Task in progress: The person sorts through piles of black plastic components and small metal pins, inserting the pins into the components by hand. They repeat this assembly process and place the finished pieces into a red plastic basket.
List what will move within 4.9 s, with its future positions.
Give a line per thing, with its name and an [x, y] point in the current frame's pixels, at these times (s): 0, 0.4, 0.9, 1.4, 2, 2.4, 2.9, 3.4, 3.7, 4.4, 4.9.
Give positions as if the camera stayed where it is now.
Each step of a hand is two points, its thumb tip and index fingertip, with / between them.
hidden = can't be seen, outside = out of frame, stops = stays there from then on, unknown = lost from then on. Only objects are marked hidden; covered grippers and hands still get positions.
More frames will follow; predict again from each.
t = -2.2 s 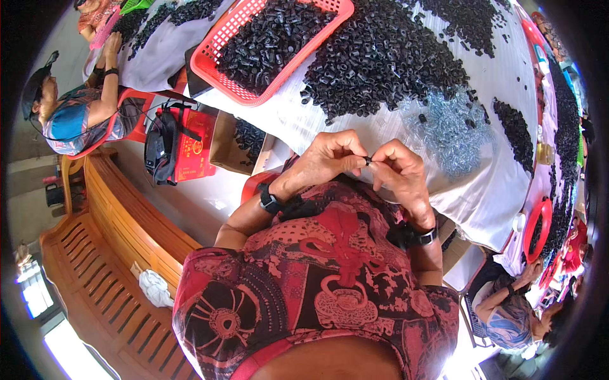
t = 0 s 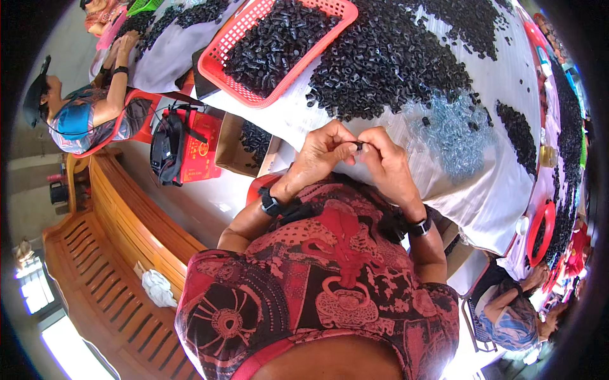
black plastic component: hidden hidden hidden hidden hidden hidden hidden [374, 79] [371, 115] [367, 138] [367, 157]
small metal pin: hidden hidden hidden hidden hidden hidden hidden hidden [390, 133] [374, 135] hidden
left hand: [354, 146]/[353, 144] [356, 140]/[351, 143] [357, 139]/[353, 143] [358, 137]/[354, 139] [332, 111]/[327, 113] [262, 58]/[258, 57] [354, 82]/[364, 78] [372, 84]/[375, 77] [367, 118]/[376, 113] [368, 148]/[367, 139] [364, 162]/[367, 158]
right hand: [367, 147]/[364, 140] [354, 151]/[361, 138] [355, 145]/[361, 134] [355, 143]/[363, 127] [390, 129]/[388, 120] [388, 129]/[391, 124] [382, 135]/[384, 129] [385, 136]/[389, 131] [394, 136]/[397, 130] [380, 136]/[382, 131] [371, 157]/[378, 153]

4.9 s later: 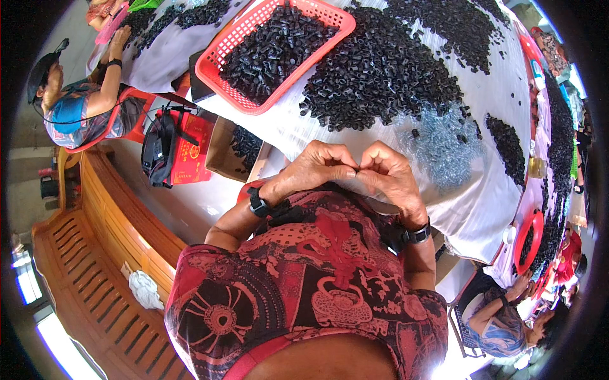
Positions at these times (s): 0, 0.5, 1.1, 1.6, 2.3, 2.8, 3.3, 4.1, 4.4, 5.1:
black plastic component: [357, 170] [356, 182] [353, 172] [350, 168] [353, 149] [355, 156] [355, 154] hidden hidden hidden
black plastic component: hidden hidden hidden hidden [367, 147] [359, 156] [358, 155] hidden hidden hidden
left hand: [353, 174]/[357, 171] [353, 181]/[355, 180] [350, 171]/[353, 173] [348, 168]/[350, 169] [348, 152]/[353, 149] [351, 156]/[353, 154] [352, 158]/[349, 159] [350, 150]/[347, 155] [348, 147]/[344, 151] [314, 110]/[311, 111]
right hand: [361, 170]/[368, 167] [373, 155]/[378, 153] [391, 125]/[394, 118] [373, 125]/[374, 121] [368, 147]/[367, 144] [364, 154]/[363, 152] [363, 156]/[363, 153] [346, 155]/[354, 147] [346, 151]/[355, 143] [402, 155]/[404, 155]

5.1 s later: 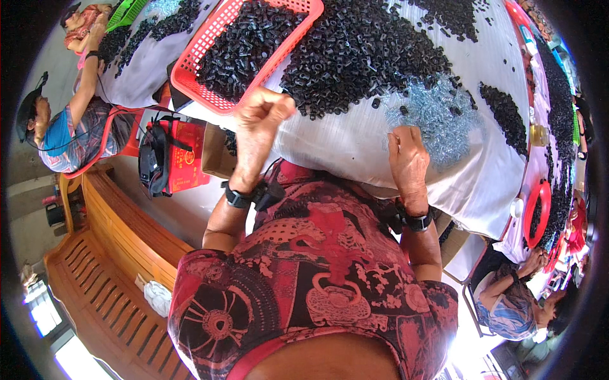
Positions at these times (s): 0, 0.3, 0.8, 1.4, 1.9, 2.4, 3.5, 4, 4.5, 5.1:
black plastic component: [376, 103] [376, 103] [376, 104] [372, 107] [336, 119] [327, 125] [340, 160] [342, 174] [331, 166] [329, 143]
small metal pin: hidden hidden hidden hidden [366, 125] [345, 127] [344, 158] hidden hidden hidden
left hand: [290, 101]/[287, 102] [221, 70]/[214, 68] [363, 110]/[371, 102] [367, 110]/[369, 103] [334, 122]/[340, 118] [334, 132]/[327, 122] [339, 158]/[341, 160] [340, 175]/[343, 173] [328, 164]/[332, 165] [326, 143]/[329, 144]
right hand: [393, 135]/[395, 135] [389, 135]/[392, 137] [398, 137]/[399, 135] [395, 138]/[398, 137] [372, 126]/[373, 122] [352, 126]/[354, 125] [342, 162]/[351, 158] [346, 174]/[354, 171] [338, 119]/[338, 113] [355, 122]/[345, 117]

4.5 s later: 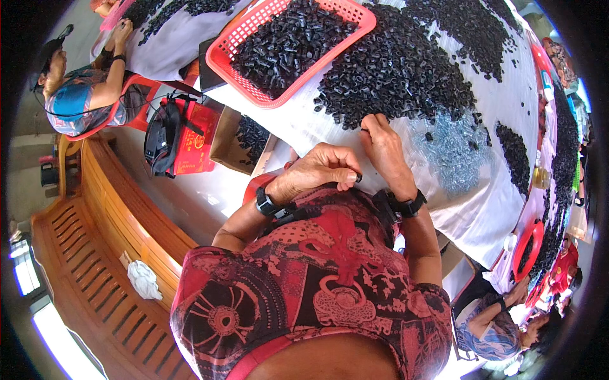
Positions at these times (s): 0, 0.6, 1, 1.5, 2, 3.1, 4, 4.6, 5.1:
black plastic component: [359, 178] [359, 156] [363, 153] [369, 153] [369, 151] hidden hidden hidden hidden
black plastic component: hidden [382, 141] [386, 145] [374, 154] [374, 153] hidden hidden hidden hidden
left hand: [355, 176]/[358, 177] [356, 155]/[358, 156] [358, 153]/[363, 152] [364, 153]/[368, 152] [367, 156]/[366, 156] [365, 143]/[363, 148] [374, 143]/[372, 146] [376, 141]/[374, 144] [377, 146]/[376, 147]
right hand: [366, 133]/[367, 127] [386, 140]/[378, 133] [390, 144]/[386, 140] [378, 155]/[377, 147] [375, 157]/[375, 146] [363, 146]/[372, 133] [373, 149]/[382, 138] [374, 147]/[380, 133] [373, 151]/[385, 136]

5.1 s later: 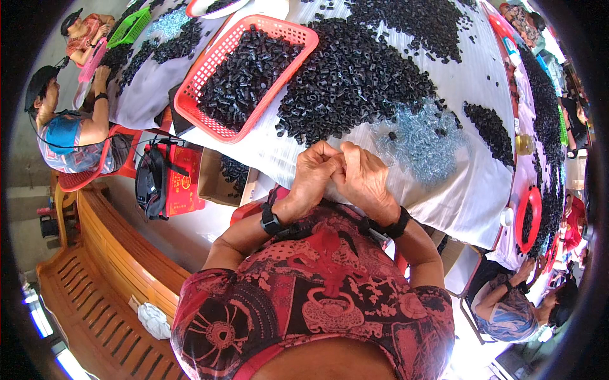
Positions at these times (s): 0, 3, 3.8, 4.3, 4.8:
right hand: [338, 162]/[344, 145] [406, 240]/[409, 231] [491, 257]/[489, 239] [552, 211]/[539, 182] [385, 161]/[387, 160]

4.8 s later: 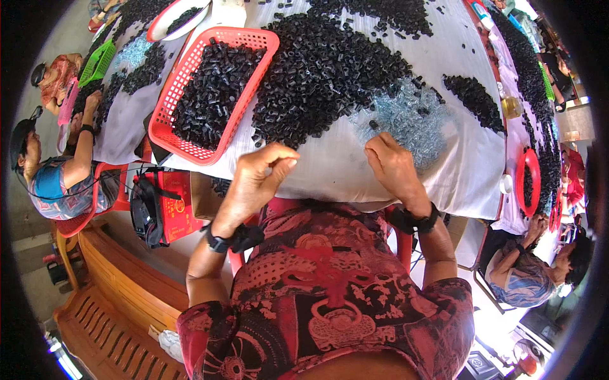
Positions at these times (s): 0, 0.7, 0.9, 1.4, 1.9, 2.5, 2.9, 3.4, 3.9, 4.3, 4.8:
black plastic component: hidden hidden hidden hidden hidden hidden hidden [323, 114] [313, 146] [323, 157] [328, 171]
small metal pin: hidden hidden hidden hidden hidden hidden hidden hidden [329, 147] [332, 151] [332, 168]
left hand: [291, 162]/[294, 158] [286, 144]/[286, 140] [302, 128]/[302, 124] [311, 141]/[311, 136] [288, 135]/[288, 129] [285, 132]/[289, 126] [318, 110]/[317, 103] [323, 114]/[324, 108] [310, 147]/[313, 139] [325, 166]/[325, 153] [326, 174]/[327, 170]
right hand: [371, 152]/[373, 151] [357, 124]/[352, 119] [355, 125]/[351, 119] [343, 95]/[343, 90] [350, 122]/[357, 120] [339, 163]/[336, 159] [342, 161]/[340, 157] [347, 156]/[347, 150] [335, 150]/[338, 144] [338, 152]/[338, 146] [335, 169]/[337, 168]

